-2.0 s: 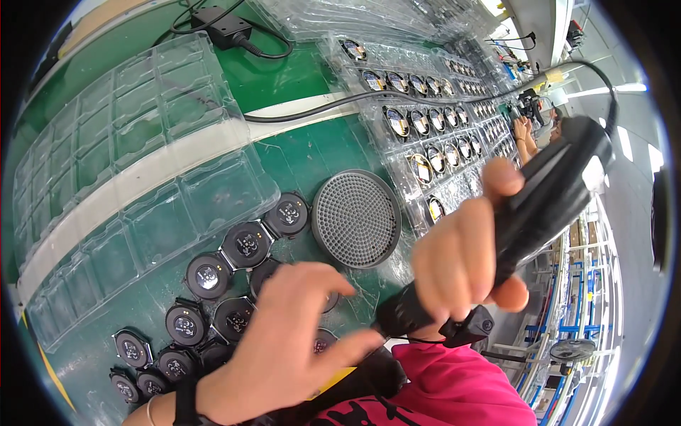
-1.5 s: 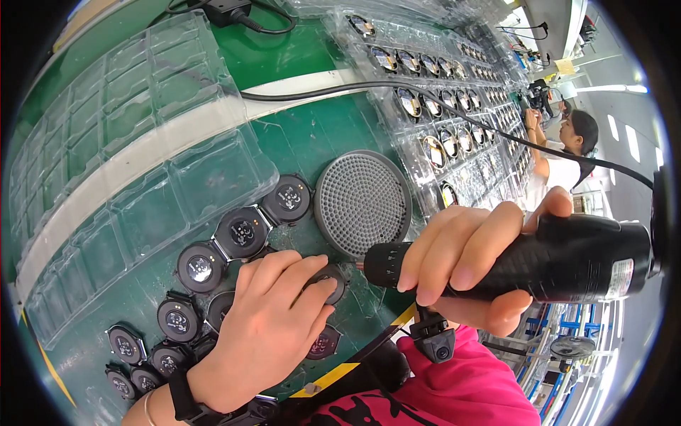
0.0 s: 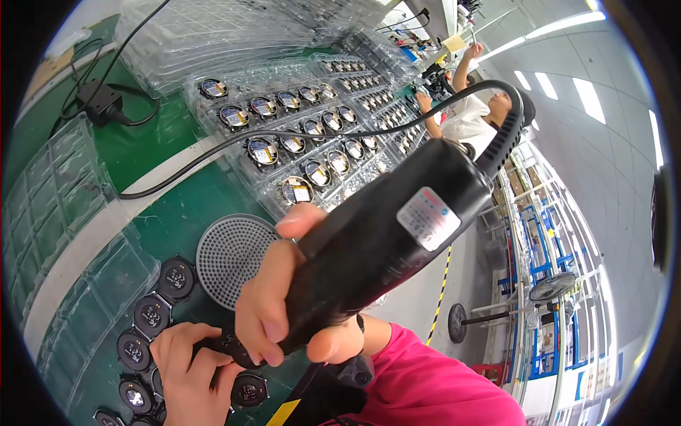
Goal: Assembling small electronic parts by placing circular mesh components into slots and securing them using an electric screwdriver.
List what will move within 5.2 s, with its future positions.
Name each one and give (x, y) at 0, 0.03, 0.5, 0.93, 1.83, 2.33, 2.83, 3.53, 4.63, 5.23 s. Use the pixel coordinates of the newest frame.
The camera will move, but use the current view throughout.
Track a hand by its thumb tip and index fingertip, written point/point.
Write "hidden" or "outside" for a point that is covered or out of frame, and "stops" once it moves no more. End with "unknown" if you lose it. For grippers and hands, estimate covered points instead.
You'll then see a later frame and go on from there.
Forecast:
black electric screwdriver: (356, 250) (357, 248) (361, 238) (357, 269) (347, 256) (316, 220) (347, 240) (356, 239) (365, 234) (387, 250)
round black smartwatch case: (217, 347) (217, 347) (228, 341) (234, 342) (217, 338) (213, 340) (215, 342) (217, 344) (217, 347) (234, 339)
left hand: (237, 366)/(222, 356) (237, 367)/(220, 360) (238, 366)/(222, 346) (241, 366)/(236, 347) (234, 364)/(224, 357) (231, 366)/(220, 355) (227, 362)/(223, 345) (228, 363)/(227, 349) (233, 368)/(224, 356) (241, 365)/(234, 343)
right hand: (332, 345)/(285, 189) (326, 353)/(280, 188) (351, 296)/(320, 154) (345, 324)/(337, 176) (324, 332)/(306, 186) (256, 326)/(249, 175) (312, 334)/(265, 181) (326, 319)/(275, 180) (343, 307)/(292, 171) (430, 283)/(377, 154)

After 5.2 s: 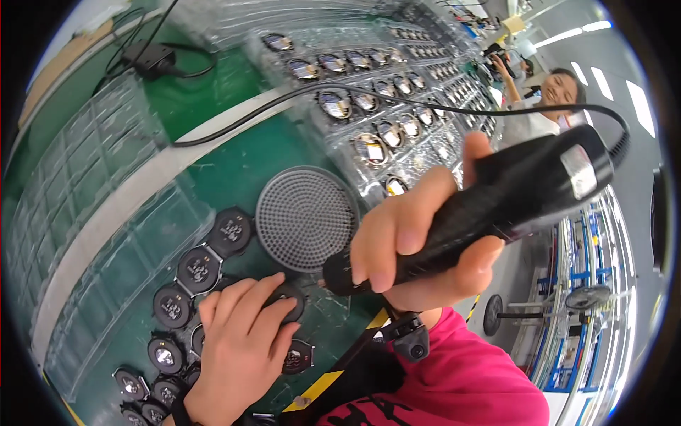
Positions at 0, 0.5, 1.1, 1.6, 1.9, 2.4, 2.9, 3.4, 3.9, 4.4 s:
black electric screwdriver: (479, 213) (450, 241) (417, 304) (445, 234) (430, 225) (384, 233) (403, 260) (369, 288) (412, 223) (399, 235)
left hand: (286, 329)/(283, 305) (291, 332)/(290, 307) (292, 333)/(290, 307) (298, 333)/(294, 304) (295, 340)/(287, 300) (296, 338)/(289, 299) (299, 336)/(291, 298) (294, 328)/(289, 298) (298, 340)/(284, 296) (285, 333)/(289, 300)
right hand: (519, 253)/(470, 111) (464, 305)/(433, 125) (393, 387)/(396, 202) (497, 301)/(469, 124) (482, 258)/(448, 106) (438, 294)/(412, 115) (475, 322)/(454, 143) (417, 374)/(416, 192) (507, 250)/(449, 113) (490, 262)/(438, 124)

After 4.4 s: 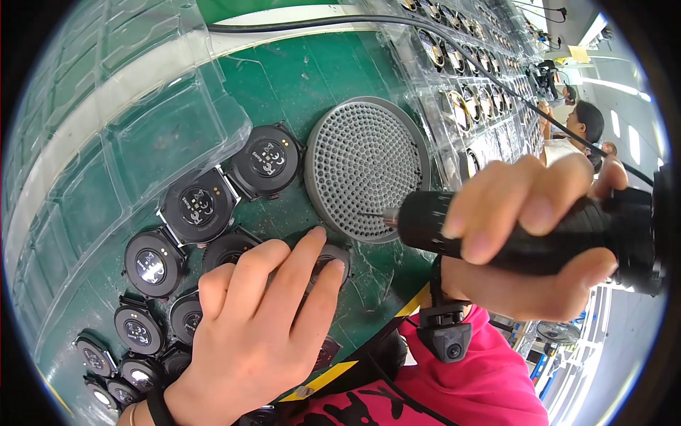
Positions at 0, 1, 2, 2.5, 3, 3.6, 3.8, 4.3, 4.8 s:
black electric screwdriver: (532, 234) (536, 242) (541, 233) (510, 281) (517, 273) (528, 227) (525, 230) (519, 274) (515, 294)
round black smartwatch case: (325, 265) (324, 267) (319, 259) (316, 261) (320, 265) (340, 283) (354, 286) (363, 298) (363, 298)
round black smartwatch case: (232, 259) (232, 259) (232, 259) (232, 259) (232, 259) (261, 254) (290, 265) (326, 269) (328, 270)
left hand: (304, 308)/(325, 270) (307, 309)/(326, 269) (301, 303)/(322, 255) (302, 305)/(318, 256) (307, 307)/(323, 262) (282, 300)/(285, 246) (296, 307)/(317, 259) (309, 312)/(333, 271) (311, 315)/(328, 283)
right hand: (618, 298)/(613, 140) (618, 305)/(614, 135) (623, 277)/(600, 120) (583, 396)/(626, 233) (574, 386)/(612, 182) (625, 277)/(605, 116) (625, 291)/(606, 121) (613, 328)/(623, 191) (605, 352)/(631, 222)

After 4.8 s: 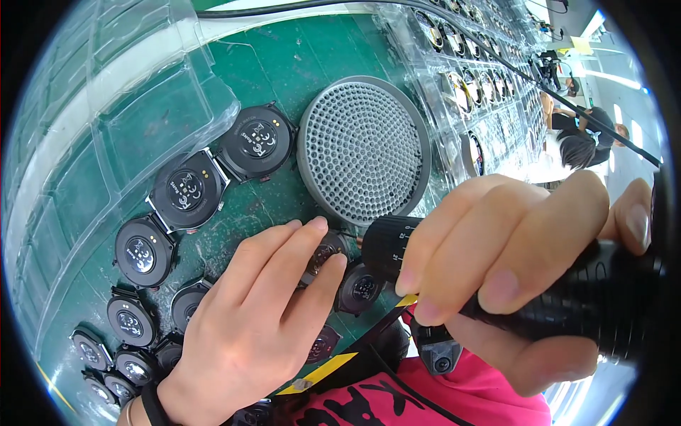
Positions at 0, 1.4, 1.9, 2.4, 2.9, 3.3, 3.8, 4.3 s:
black electric screwdriver: (521, 282) (563, 225) (554, 257) (546, 278) (551, 260) (550, 262) (540, 252) (526, 276)
left hand: (304, 304)/(321, 270) (304, 304)/(325, 256) (313, 301)/(320, 263) (311, 287)/(322, 273) (312, 298)/(319, 282) (314, 307)/(323, 289) (312, 296)/(322, 267) (313, 296)/(323, 267)
right hand: (615, 347)/(643, 204) (629, 328)/(621, 99) (624, 328)/(629, 151) (618, 317)/(623, 173) (631, 292)/(614, 159) (630, 286)/(611, 159) (614, 345)/(630, 137) (564, 402)/(640, 132)

